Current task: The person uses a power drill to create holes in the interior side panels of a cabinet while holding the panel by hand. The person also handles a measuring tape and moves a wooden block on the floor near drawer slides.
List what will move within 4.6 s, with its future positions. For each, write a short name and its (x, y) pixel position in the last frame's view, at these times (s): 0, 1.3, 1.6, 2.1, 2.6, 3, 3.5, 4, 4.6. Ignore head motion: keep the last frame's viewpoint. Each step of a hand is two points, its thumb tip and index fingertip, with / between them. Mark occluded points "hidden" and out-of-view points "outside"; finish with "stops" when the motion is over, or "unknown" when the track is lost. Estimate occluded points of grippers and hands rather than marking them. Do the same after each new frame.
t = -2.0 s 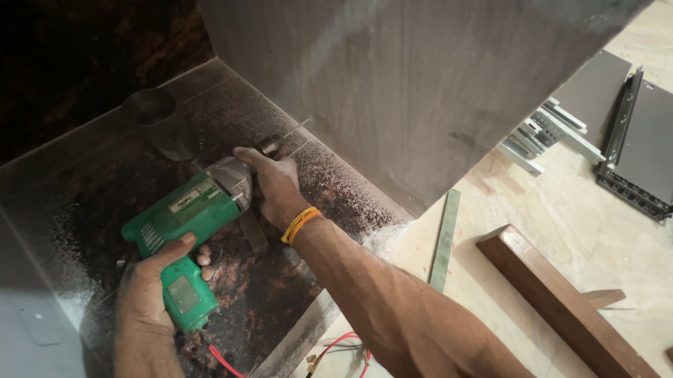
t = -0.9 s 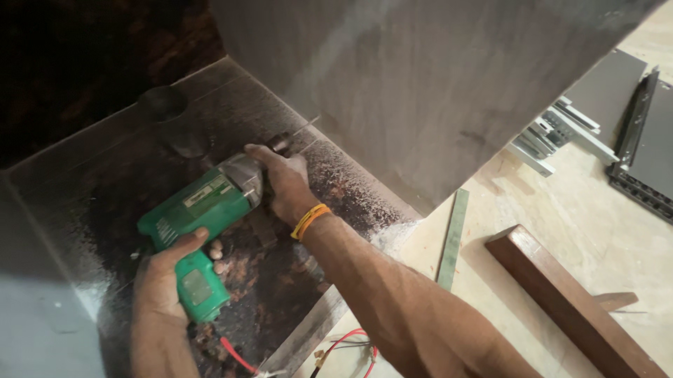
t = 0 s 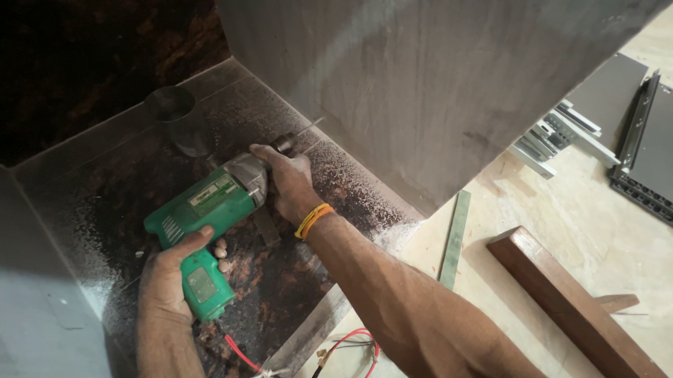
left hand: (210, 231)/(211, 226) (209, 228)/(209, 222) (209, 229)/(209, 222) (210, 230)/(209, 223) (204, 232)/(204, 225) (201, 231)/(204, 224) (192, 229)/(201, 228) (179, 225)/(191, 217) (180, 230)/(187, 217)
right hand: (255, 145)/(272, 153) (254, 145)/(269, 151) (254, 146)/(270, 152) (255, 147)/(272, 153) (255, 144)/(252, 156) (247, 185)/(267, 169) (140, 226)/(146, 226) (142, 222)/(150, 222) (151, 226)/(155, 226)

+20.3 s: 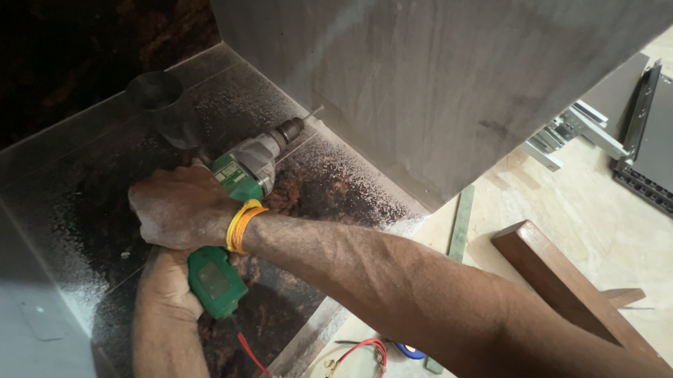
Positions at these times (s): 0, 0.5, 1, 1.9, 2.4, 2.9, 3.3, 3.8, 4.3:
green corded power drill: (221, 186) (223, 184) (224, 181) (236, 176) (230, 194) (223, 196) (223, 200) (216, 224) (243, 207)
left hand: (205, 221)/(212, 214) (207, 219)/(210, 212) (211, 223)/(212, 212) (239, 205)/(242, 197) (223, 227)/(231, 224) (218, 235)/(224, 222) (214, 247)/(220, 230) (225, 222)/(229, 220) (293, 218)/(303, 222)
right hand: (152, 225)/(157, 219) (150, 223)/(158, 216) (152, 223)/(162, 218) (230, 200)/(232, 174) (354, 193)/(358, 183) (354, 191)/(356, 186) (351, 191)/(353, 184) (359, 195)/(360, 190) (361, 202)/(361, 198)

